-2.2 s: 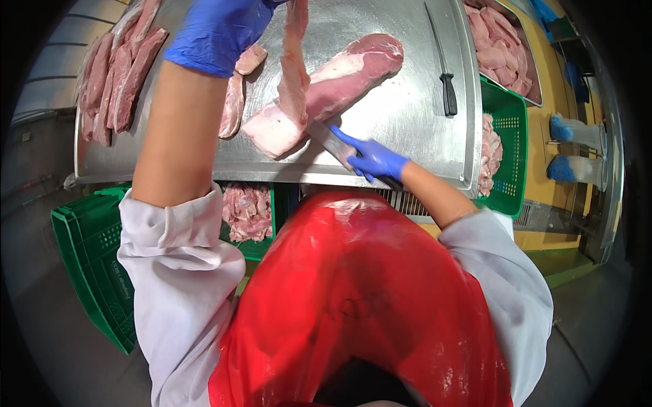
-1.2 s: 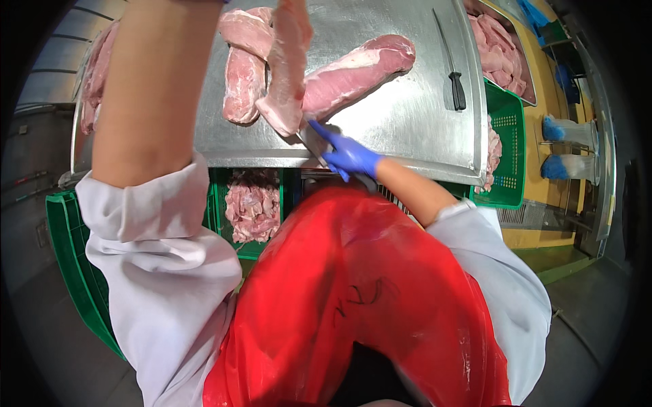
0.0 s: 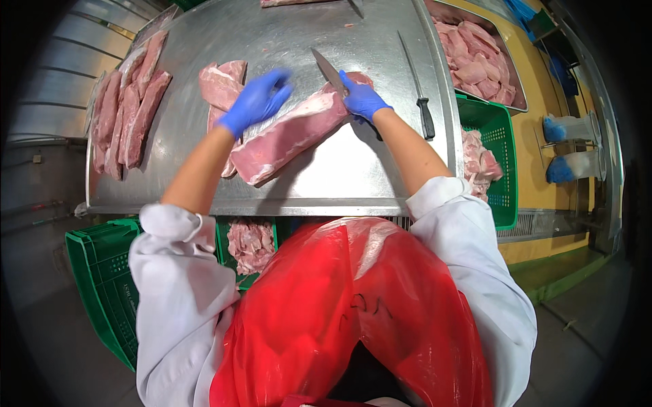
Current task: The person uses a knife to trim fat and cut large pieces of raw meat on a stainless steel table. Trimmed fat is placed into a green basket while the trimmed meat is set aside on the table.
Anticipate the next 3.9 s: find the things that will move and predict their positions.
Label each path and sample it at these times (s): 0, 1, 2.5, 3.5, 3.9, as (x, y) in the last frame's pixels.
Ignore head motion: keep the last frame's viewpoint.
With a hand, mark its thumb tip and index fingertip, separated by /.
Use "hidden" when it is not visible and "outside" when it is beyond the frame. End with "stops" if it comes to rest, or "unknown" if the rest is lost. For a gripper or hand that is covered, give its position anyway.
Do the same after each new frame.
black-handled butcher knife: (341, 88) (392, 141) (364, 114) (337, 171) (314, 174)
large pork loin: (298, 129) (322, 134) stops
thin fatty trimming: hidden hidden (319, 102) (292, 103) (255, 106)
left hand: (296, 89)/(292, 74) (267, 160)/(263, 157) (320, 100)/(312, 102) (290, 85)/(291, 89) (248, 89)/(251, 90)
right hand: (349, 98)/(345, 74) (389, 152)/(391, 119) (363, 123)/(371, 96) (335, 167)/(325, 139) (318, 176)/(307, 150)

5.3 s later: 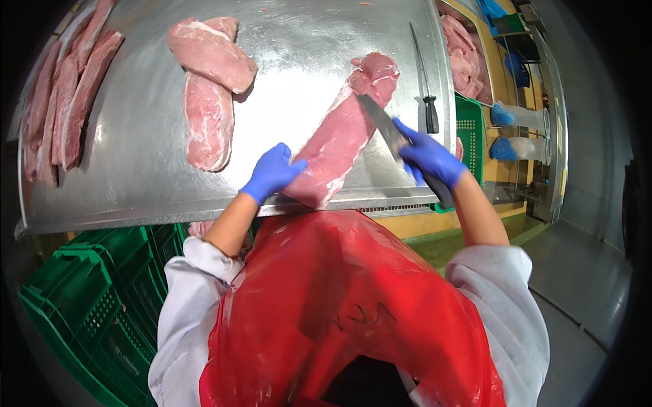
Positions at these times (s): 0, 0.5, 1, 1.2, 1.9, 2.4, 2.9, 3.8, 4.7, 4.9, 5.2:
black-handled butcher knife: (399, 144) (392, 101) (377, 79) (397, 132) (394, 87) (389, 128) (363, 130) (346, 189) (353, 64) (390, 75) (448, 131)
large pork loin: (343, 130) (342, 126) (347, 124) (347, 124) (343, 122) (342, 127) (342, 127) (342, 127) (325, 111) (346, 118) (367, 103)
ragged red meat trimming: hidden (347, 69) (364, 68) (358, 63) (341, 72) (343, 67) (355, 69) (113, 240) hidden hidden hidden
left hand: (308, 159)/(289, 154) (343, 74)/(341, 75) (358, 73)/(359, 74) (363, 65)/(365, 67) (344, 76)/(340, 79) (346, 72)/(348, 70) (356, 67)/(359, 55) unknown
right hand: (402, 148)/(396, 118) (389, 108)/(401, 81) (379, 97)/(377, 72) (399, 130)/(390, 99) (393, 95)/(402, 70) (387, 128)/(376, 98) (363, 132)/(348, 103) (364, 189)/(327, 171) (350, 71)/(352, 40) (389, 80)/(390, 51) (444, 143)/(453, 118)

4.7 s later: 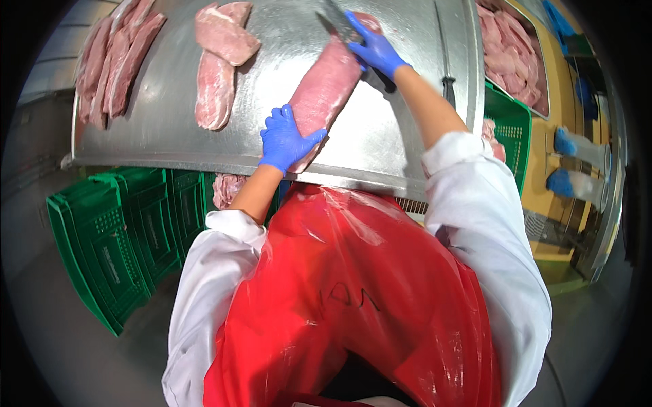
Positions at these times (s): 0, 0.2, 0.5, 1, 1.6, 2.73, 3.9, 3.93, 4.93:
black-handled butcher knife: (351, 39) (391, 50) (466, 122) (450, 106) (441, 125) (431, 94) (357, 89) (353, 92) (292, 96)
large pork loin: (328, 86) (353, 95) (386, 85) (368, 97) (365, 97) (348, 89) stops
narrow strip of meat: hidden hidden hidden hidden hidden (391, 47) (366, 31) (356, 30) hidden
left hand: (318, 142)/(288, 111) (344, 158)/(336, 128) (341, 80)/(362, 49) (302, 120)/(314, 89) (301, 126)/(306, 101) (392, 50)/(392, 48) (378, 4)/outside outside (287, 139)/(276, 127)
right hand: (349, 46)/(348, 15) (388, 54)/(392, 25) (460, 135)/(475, 106) (446, 118)/(456, 94) (437, 126)/(444, 108) (427, 102)/(441, 80) (368, 104)/(355, 74) (358, 102)/(346, 73) (311, 105)/(288, 81)

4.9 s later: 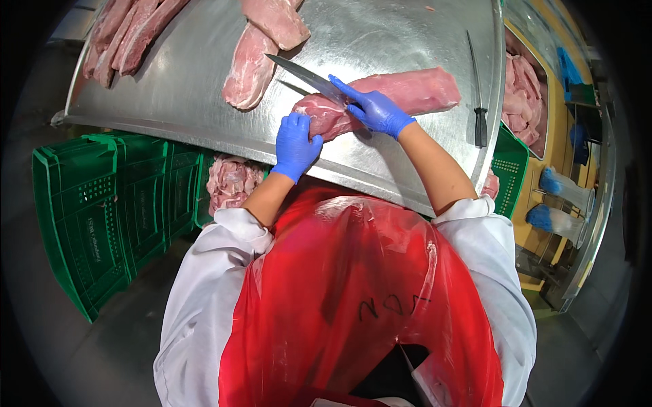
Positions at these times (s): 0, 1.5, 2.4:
black-handled butcher knife: (334, 95) (409, 124) (313, 121)
small chunk of meat: (314, 117) (222, 186) hidden
left hand: (317, 136)/(308, 121) (223, 189)/(215, 179) (299, 123)/(297, 125)
right hand: (350, 108)/(334, 79) (414, 139)/(418, 108) (336, 144)/(314, 113)

